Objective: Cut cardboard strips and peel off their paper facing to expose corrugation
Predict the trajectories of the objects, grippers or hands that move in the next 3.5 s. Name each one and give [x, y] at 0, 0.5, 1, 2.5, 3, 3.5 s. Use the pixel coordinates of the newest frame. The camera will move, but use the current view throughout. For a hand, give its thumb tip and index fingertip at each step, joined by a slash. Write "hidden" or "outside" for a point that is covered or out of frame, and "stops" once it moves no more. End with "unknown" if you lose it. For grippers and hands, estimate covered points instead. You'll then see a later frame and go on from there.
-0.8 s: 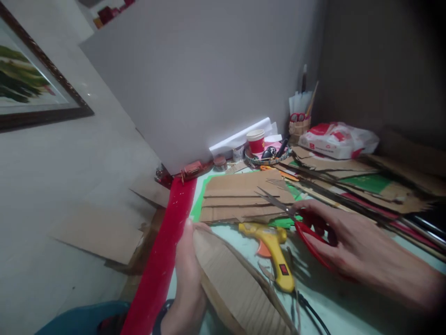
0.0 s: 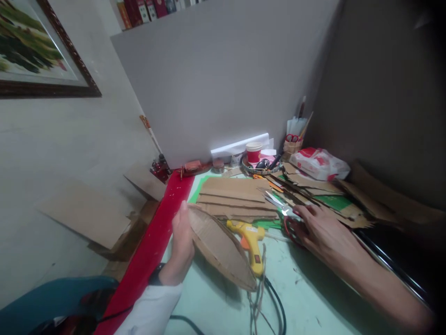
red-handled scissors: [289, 215] [297, 220] stops
boat-shaped cardboard piece: [220, 248] [240, 274] [243, 266] [205, 253] [205, 253] hidden
right hand: [292, 220]/[292, 219] [250, 265]/[245, 252] [252, 251]/[251, 253] outside/[292, 334] [224, 313]/[227, 262] [287, 333]/[265, 305]

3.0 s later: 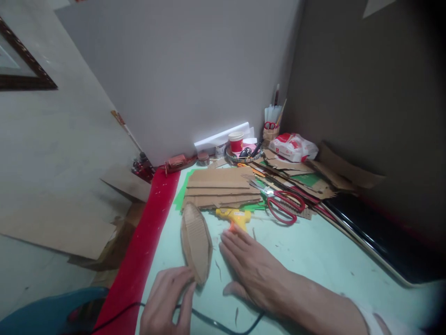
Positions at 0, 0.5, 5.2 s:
boat-shaped cardboard piece: [197, 243] hidden [226, 185]
right hand: [220, 293]/[219, 248] [274, 296]/[255, 277] [237, 204]/[235, 184]

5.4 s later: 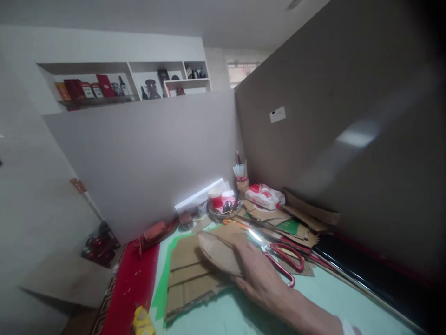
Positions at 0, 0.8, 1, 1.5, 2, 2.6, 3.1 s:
boat-shaped cardboard piece: [222, 254] [203, 298] [214, 293] [235, 304] [235, 318] [243, 330] [234, 321]
right hand: [242, 278]/[232, 251] outside/[220, 270] [231, 311]/[222, 272] [238, 272]/[236, 279] [233, 275]/[232, 282] [235, 271]/[229, 275] [232, 282]/[223, 267]

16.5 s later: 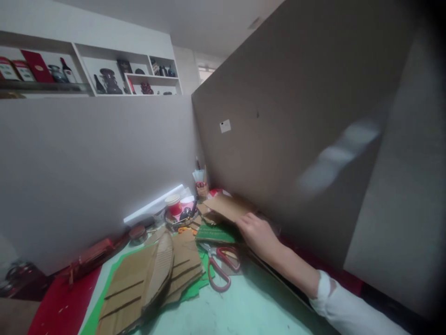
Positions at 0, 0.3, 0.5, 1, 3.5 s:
green-printed cardboard sheet: [218, 234] [218, 234] [218, 234] [216, 224] hidden
right hand: [237, 231]/[237, 226] [237, 236]/[237, 230] [236, 243]/[236, 235] [236, 239]/[233, 230] [244, 226]/[243, 221]

